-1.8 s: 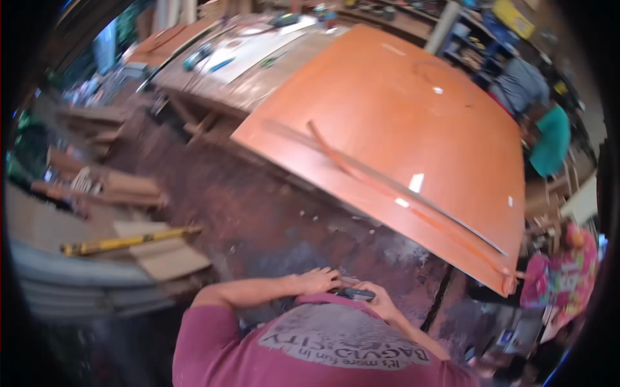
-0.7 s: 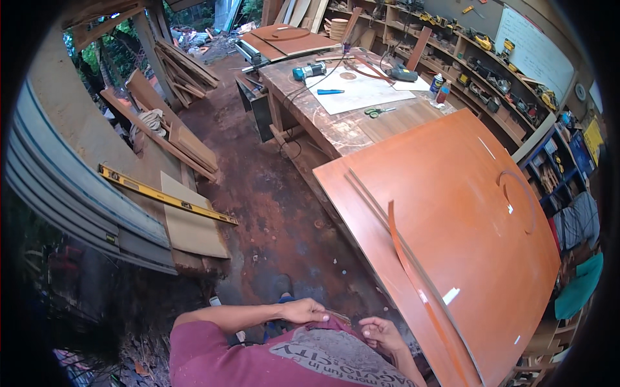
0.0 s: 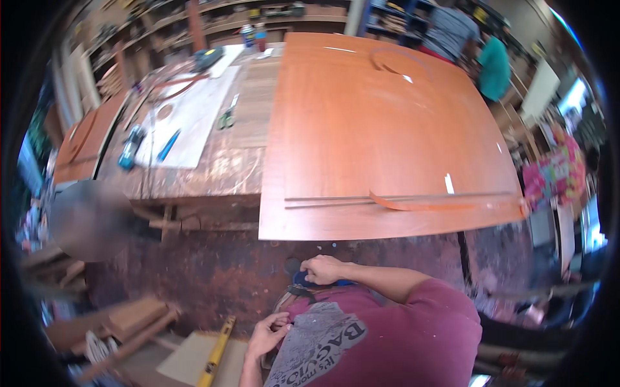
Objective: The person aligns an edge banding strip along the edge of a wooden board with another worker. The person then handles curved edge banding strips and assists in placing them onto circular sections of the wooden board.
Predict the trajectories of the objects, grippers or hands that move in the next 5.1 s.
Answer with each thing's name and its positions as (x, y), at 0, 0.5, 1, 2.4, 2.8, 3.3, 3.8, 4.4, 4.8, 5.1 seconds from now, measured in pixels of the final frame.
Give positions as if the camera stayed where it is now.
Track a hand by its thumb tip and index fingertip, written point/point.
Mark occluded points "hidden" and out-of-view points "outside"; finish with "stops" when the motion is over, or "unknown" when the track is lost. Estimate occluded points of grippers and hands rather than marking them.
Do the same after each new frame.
long orange edge banding strip: (448, 206) (448, 206) (448, 206) (439, 209) (449, 208) (465, 208) (492, 203) (427, 216) (418, 206) (422, 197)
left hand: (285, 323)/(283, 314) (235, 285)/(239, 275) (188, 270)/(196, 267) (362, 220)/(358, 194) (370, 217)/(364, 198) (377, 214)/(356, 204) (408, 225)/(388, 204) (341, 206)/(330, 188) (335, 192)/(330, 181) (330, 184)/(323, 175)
right hand: (307, 277)/(304, 268) (264, 263)/(261, 257) (209, 261)/(214, 255) (410, 287)/(411, 285) (443, 269)/(443, 268) (496, 229)/(489, 229) (497, 211)/(484, 215) (501, 203)/(491, 201) (502, 191)/(493, 192) (497, 181)/(491, 182)

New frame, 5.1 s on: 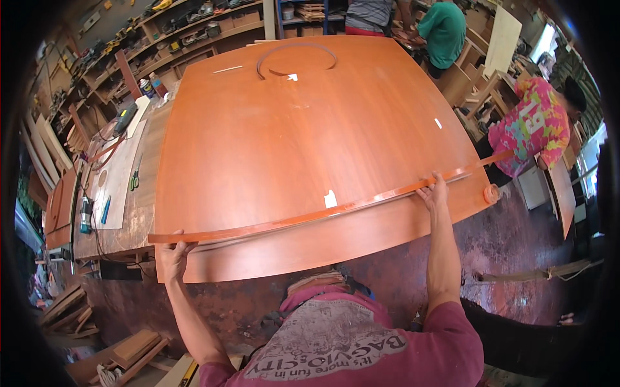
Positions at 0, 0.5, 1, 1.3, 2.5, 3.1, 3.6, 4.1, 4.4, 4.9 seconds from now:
long orange edge banding strip: (339, 209) (341, 203) (346, 193) (339, 196) (363, 187) (349, 192) stops
left hand: (182, 238)/(181, 229) (180, 229)/(181, 219) (163, 224)/(165, 213) (168, 225)/(170, 215) (171, 231)/(174, 218) (145, 254)/(144, 249) (154, 240)/(159, 240) (157, 235)/(159, 236) stops
right hand: (437, 170)/(432, 172) (435, 163)/(435, 167) (436, 164)/(431, 167) (436, 165)/(432, 168) (409, 200)/(415, 197) (410, 188)/(404, 193) (413, 183)/(410, 187) (411, 183)/(409, 188) stops

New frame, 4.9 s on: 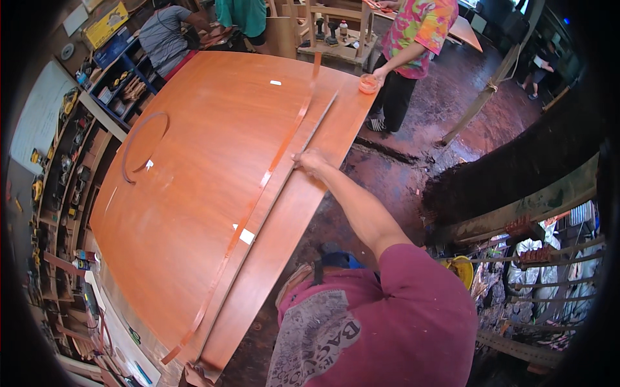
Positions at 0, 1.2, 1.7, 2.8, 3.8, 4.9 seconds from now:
thin wooden stick: (262, 224) (254, 241) (251, 237) (256, 229) stops
left hand: (184, 361)/(191, 361) (193, 367)/(195, 363) (183, 363)/(178, 362) (205, 360)/(202, 360) (224, 312)/(220, 310) (213, 364)/(212, 368)
right hand: (292, 154)/(296, 160) (299, 161)/(301, 156) (320, 118)/(325, 103) (323, 115)/(321, 115) (282, 196)/(283, 182) (341, 164)/(342, 154)

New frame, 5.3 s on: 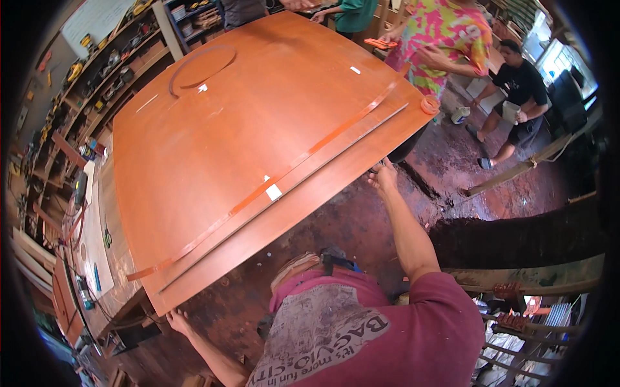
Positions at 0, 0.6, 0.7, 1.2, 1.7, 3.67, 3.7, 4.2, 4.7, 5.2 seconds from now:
thin wooden stick: (286, 193) (286, 193) (286, 193) (290, 192) (283, 194) (273, 205) (274, 205) (274, 205) (279, 199) (272, 201)
left hand: (171, 306)/(170, 303) (175, 296)/(171, 296) (192, 278)/(188, 276) (254, 245)/(254, 241) (252, 248)/(254, 245) (270, 243)/(272, 238) (270, 243)/(273, 237) (255, 253)/(256, 247) (207, 269)/(202, 265) (253, 229)/(251, 221)
right hand: (376, 165)/(383, 153) (349, 174)/(350, 166) (321, 184)/(323, 178) (283, 193)/(282, 197) (280, 196)/(280, 200) (287, 197)/(285, 197) (287, 197)/(286, 197) (290, 192)/(290, 193) (287, 200)/(291, 194) (286, 174)/(287, 168)

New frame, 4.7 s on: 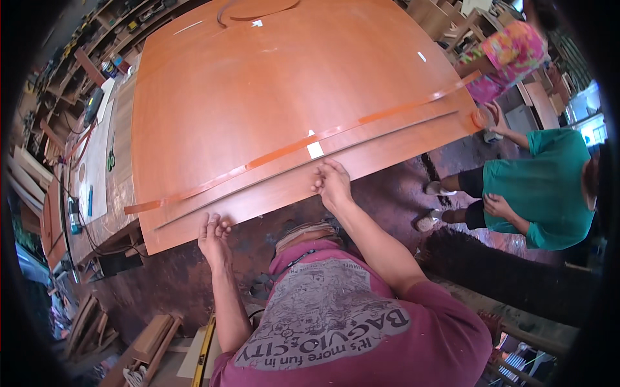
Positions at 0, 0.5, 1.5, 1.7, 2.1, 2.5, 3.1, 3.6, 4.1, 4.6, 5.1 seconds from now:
long orange edge banding strip: (315, 138) (315, 138) (311, 149) (302, 133) (283, 128) (288, 148) (310, 143) (313, 139) (319, 140) (322, 138) (332, 144)
white piece of tape: (315, 149) (315, 149) (315, 149) (315, 149) (313, 144) (315, 143) (313, 136) (313, 138) (314, 140) (315, 142) (328, 176)
left hand: (214, 216)/(208, 210) (286, 185)/(286, 176) (160, 188)/(158, 177) (114, 127)/(116, 112) (92, 110)/(94, 96) (129, 129)/(130, 118) (152, 159)/(150, 146) (155, 168)/(154, 157) (164, 179)/(162, 169) (162, 183)/(159, 172) (169, 206)/(163, 194)
right hand: (323, 162)/(327, 157) (334, 135)/(336, 129) (356, 136)/(356, 133) (361, 133)/(361, 128) (320, 134)/(318, 126) (323, 141)/(323, 138) (318, 133)/(328, 133) (320, 132)/(321, 130) (323, 136)/(327, 136) (320, 138)/(325, 138) (332, 170)/(334, 169)

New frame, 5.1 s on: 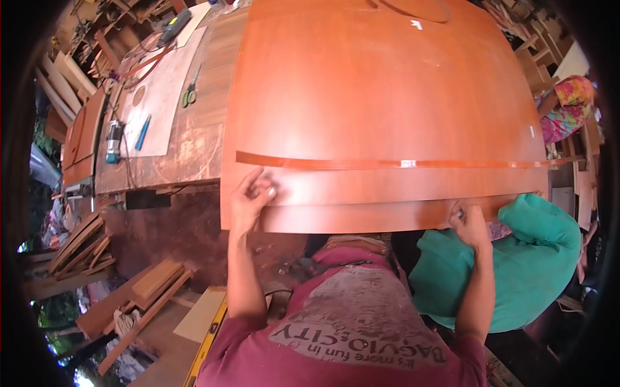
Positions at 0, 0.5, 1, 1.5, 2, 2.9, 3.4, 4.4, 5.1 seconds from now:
long orange edge banding strip: (409, 164) (409, 164) (409, 164) (409, 164) (409, 164) (425, 162) (457, 161) (438, 163) (438, 163)
white piece of tape: (446, 217) (445, 255) (423, 261) (398, 252) (361, 250) hidden hidden hidden hidden
left hand: (274, 188)/(265, 168) (336, 238)/(340, 217) (393, 265)/(406, 244) (398, 252)/(409, 247) (367, 249)/(376, 247) (247, 168)/(242, 150) (247, 165)/(247, 150) (253, 174)/(250, 159) (233, 194)/(225, 182)
right hand: (456, 214)/(457, 213) (456, 250)/(459, 252) (440, 258)/(438, 253) (405, 261)/(405, 240) (445, 261)/(451, 251) (450, 225)/(450, 215) (459, 228)/(470, 218) (444, 230)/(457, 220) (423, 227)/(433, 219)

